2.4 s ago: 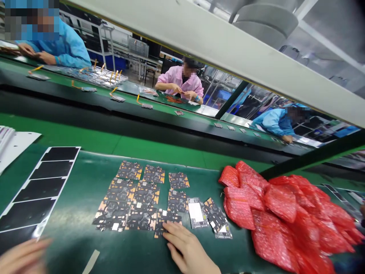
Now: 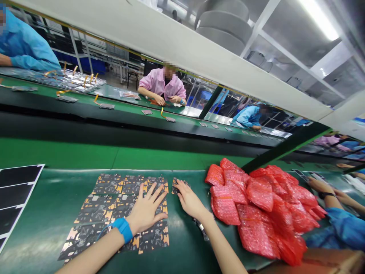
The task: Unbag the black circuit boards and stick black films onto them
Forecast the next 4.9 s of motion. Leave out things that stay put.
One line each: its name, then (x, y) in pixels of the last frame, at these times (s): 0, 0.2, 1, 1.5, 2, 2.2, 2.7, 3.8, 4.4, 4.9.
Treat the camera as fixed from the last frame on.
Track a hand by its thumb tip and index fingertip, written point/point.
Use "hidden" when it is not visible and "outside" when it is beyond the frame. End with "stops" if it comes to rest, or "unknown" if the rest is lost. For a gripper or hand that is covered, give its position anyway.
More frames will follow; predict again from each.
black circuit board: hidden hidden (190, 209) (184, 204) stops
black circuit board: (202, 228) (202, 228) (202, 228) (208, 222) (206, 228) (204, 240) (188, 238) (186, 236) (180, 232) (180, 232)
white backing sheet of black films: (13, 198) (13, 198) (13, 198) (13, 198) (13, 198) (13, 198) (13, 198) outside outside outside
left hand: (168, 216)/(168, 193) (168, 218)/(168, 192) (183, 215)/(178, 191) (191, 247)/(185, 210) (151, 264)/(154, 218) outside/(160, 241) outside/(146, 249) outside outside/(10, 256) outside
right hand: (180, 195)/(173, 187) (178, 191)/(170, 184) (196, 197)/(197, 208) (204, 223)/(204, 215) (209, 225)/(216, 211) (206, 234)/(213, 231) (186, 247)/(182, 229) (156, 236)/(156, 215) (125, 244)/(121, 230) outside/(50, 261)

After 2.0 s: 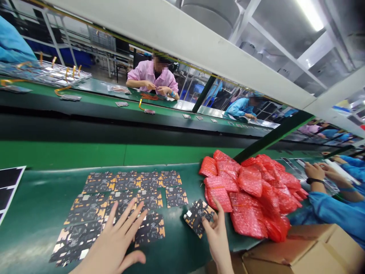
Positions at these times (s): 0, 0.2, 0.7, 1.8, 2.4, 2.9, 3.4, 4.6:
black circuit board: (199, 217) (198, 228) (182, 228) (181, 225) (175, 222) stops
white backing sheet of black films: (8, 186) (8, 186) (8, 186) outside outside outside outside (109, 261)
left hand: (146, 256)/(148, 212) outside/(155, 233) outside/(142, 242) outside outside outside outside (117, 256)/(101, 272)
right hand: (202, 213)/(209, 200) (200, 222)/(207, 218) (182, 236)/(177, 219) (151, 229)/(151, 208) (119, 240)/(114, 227) outside/(38, 266) outside (122, 244)/(115, 261)

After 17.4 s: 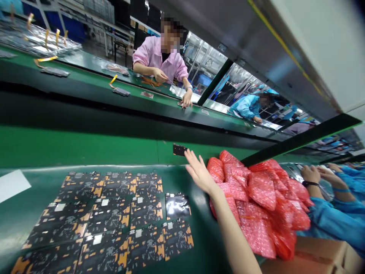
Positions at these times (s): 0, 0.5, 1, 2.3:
black circuit board: (178, 206) (180, 190) (146, 151) (163, 163)
white backing sheet of black films: hidden hidden (51, 254) outside
black film: (178, 206) (180, 191) (146, 151) (163, 163)
black film: hidden hidden (39, 271) (144, 260)
right hand: (185, 169)/(183, 156) (178, 207)/(178, 185) (144, 156)/(146, 144) (164, 263)/outside

